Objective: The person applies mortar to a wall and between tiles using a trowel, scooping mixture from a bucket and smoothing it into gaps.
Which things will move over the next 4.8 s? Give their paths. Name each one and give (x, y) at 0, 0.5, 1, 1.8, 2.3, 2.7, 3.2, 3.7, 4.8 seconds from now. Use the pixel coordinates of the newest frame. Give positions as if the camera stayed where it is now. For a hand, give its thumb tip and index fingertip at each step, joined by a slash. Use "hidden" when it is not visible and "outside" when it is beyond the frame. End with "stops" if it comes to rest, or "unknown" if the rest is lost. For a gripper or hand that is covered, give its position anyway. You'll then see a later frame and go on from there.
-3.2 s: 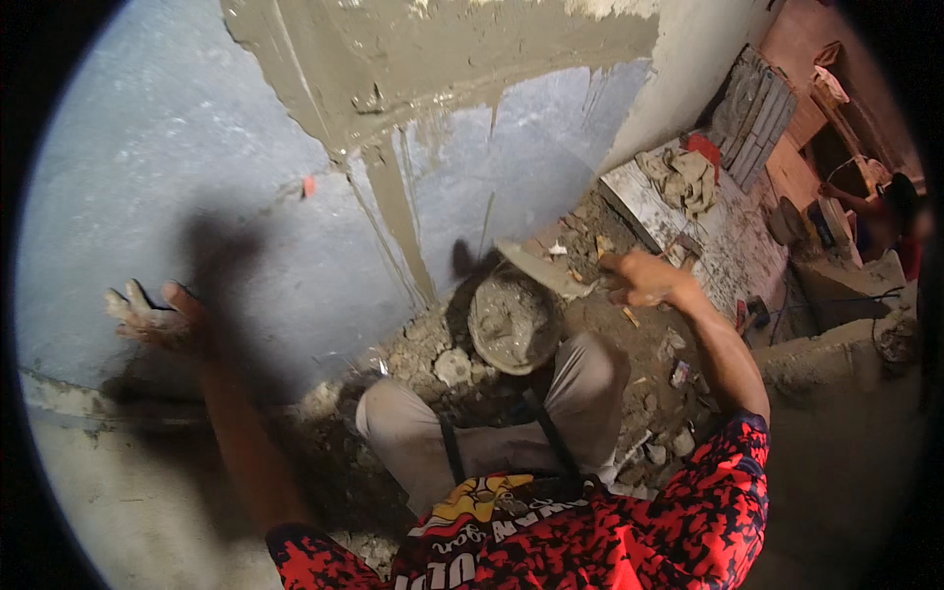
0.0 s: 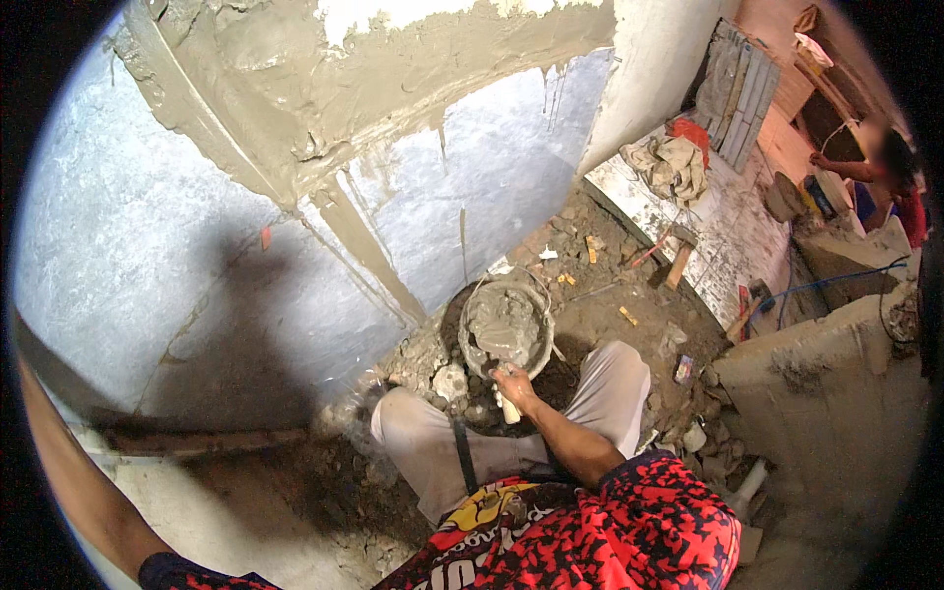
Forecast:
metal mortar trowel: (506, 345) (507, 331) (523, 288) hidden hidden hidden hidden hidden hidden
right hand: (489, 370)/(504, 364) (487, 366)/(490, 364) (507, 339)/(515, 330) unknown

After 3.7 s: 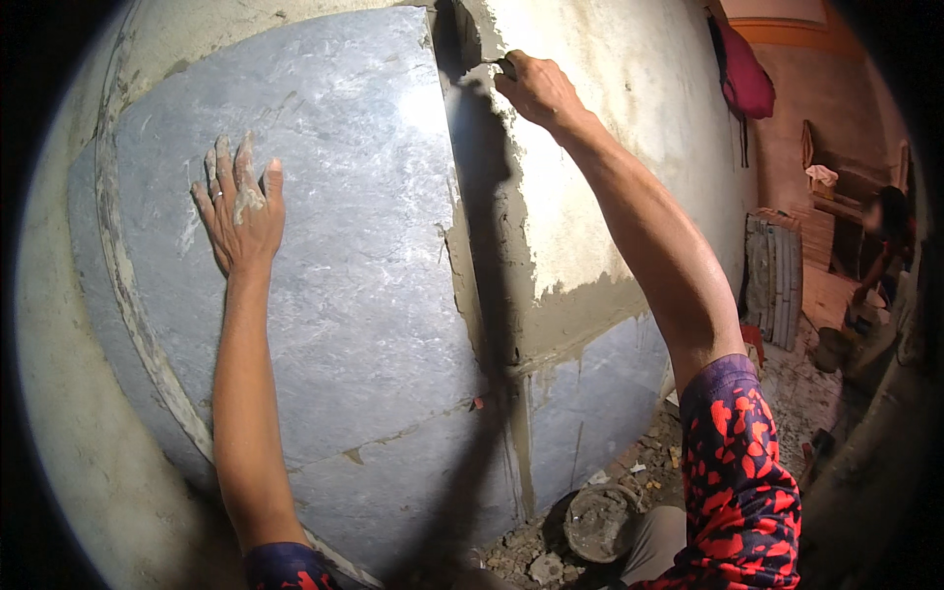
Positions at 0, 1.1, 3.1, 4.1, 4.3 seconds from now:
metal mortar trowel: (470, 38) (476, 77) (450, 43) (490, 119) (489, 81)
right hand: (500, 79)/(516, 75) (516, 118)/(524, 117) (493, 76)/(504, 69) (512, 165)/(520, 166) (510, 132)/(524, 133)

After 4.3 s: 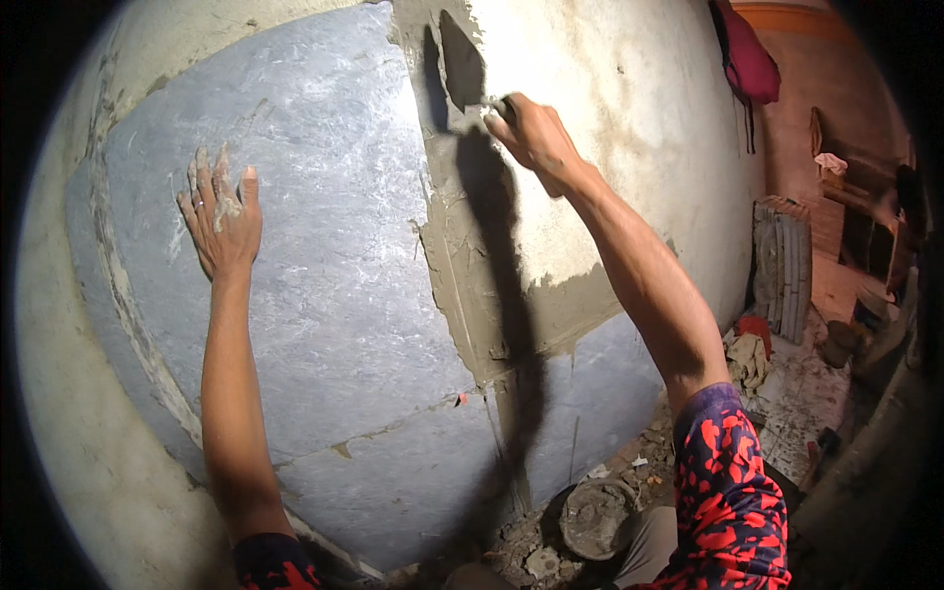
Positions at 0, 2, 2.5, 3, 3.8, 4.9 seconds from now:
metal mortar trowel: (465, 71) (606, 521) (606, 520) (592, 451) (425, 134) (451, 187)
right hand: (488, 121)/(506, 122) (621, 533)/(628, 524) (621, 539)/(628, 533) (625, 492)/(622, 480) (463, 207)/(472, 192) (492, 253)/(492, 215)

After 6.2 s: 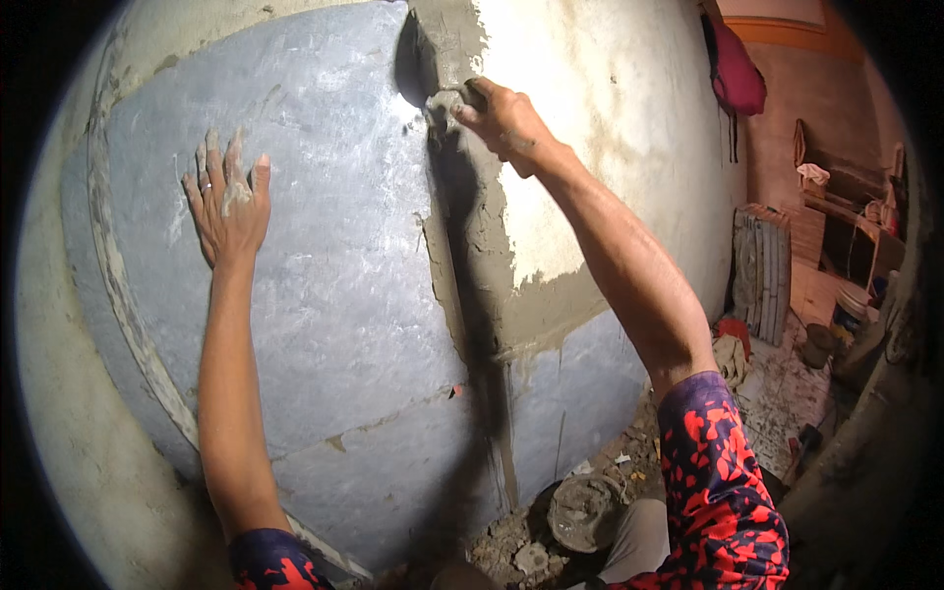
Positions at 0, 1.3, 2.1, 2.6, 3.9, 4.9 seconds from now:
metal mortar trowel: (429, 71) (453, 66) (441, 66) (505, 120) (474, 183) (451, 214)
right hand: (466, 112)/(478, 98) (474, 125)/(483, 119) (478, 107)/(485, 104) (514, 175)/(512, 162) (515, 225)/(511, 198) (472, 282)/(486, 263)

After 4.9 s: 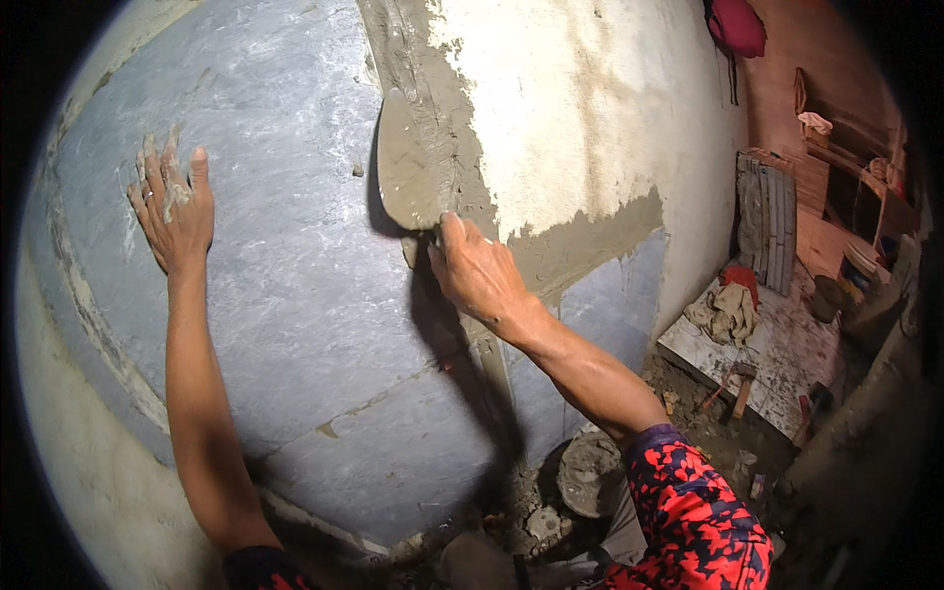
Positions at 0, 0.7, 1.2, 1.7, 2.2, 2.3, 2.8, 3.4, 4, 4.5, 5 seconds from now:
metal mortar trowel: (413, 174) (438, 253) (470, 180) (459, 163) (423, 144) (438, 136) (393, 51) (386, 43) (385, 2) (426, 123) (467, 169)
right hand: (444, 247)/(458, 223) (471, 305)/(488, 295) (483, 241)/(496, 241) (477, 234)/(482, 224) (470, 192)/(472, 186) (480, 186)/(479, 185) (400, 118)/(422, 123) (409, 95)/(423, 93) (411, 41)/(431, 48) (461, 174)/(476, 170) (496, 230)/(492, 220)

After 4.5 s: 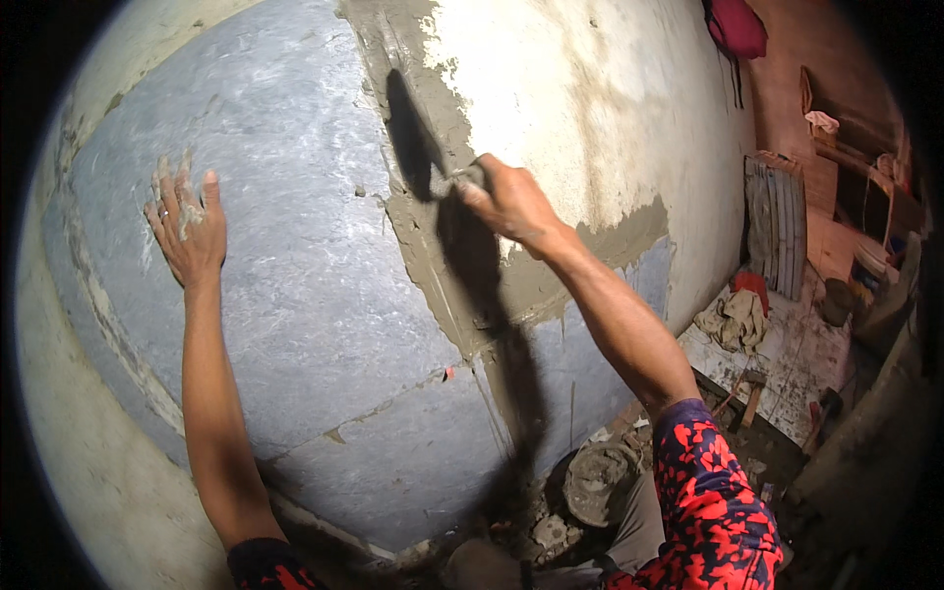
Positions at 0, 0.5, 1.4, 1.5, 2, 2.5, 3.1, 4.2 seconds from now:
metal mortar trowel: (428, 140) (468, 184) (439, 225) (450, 230) (436, 233) (464, 260) (467, 278) (465, 319)
left hand: (212, 174)/(181, 153) (207, 178)/(179, 156) (211, 174)/(182, 151) (208, 176)/(180, 153) (213, 174)/(182, 149) (211, 174)/(179, 151) (207, 173)/(180, 149) (201, 270)/(171, 259)
right hand: (462, 189)/(477, 185) (497, 243)/(494, 234) (483, 277)/(481, 263) (494, 289)/(493, 279) (469, 294)/(484, 285) (490, 316)/(503, 307) (522, 332)/(511, 321) (546, 324)/(542, 313)

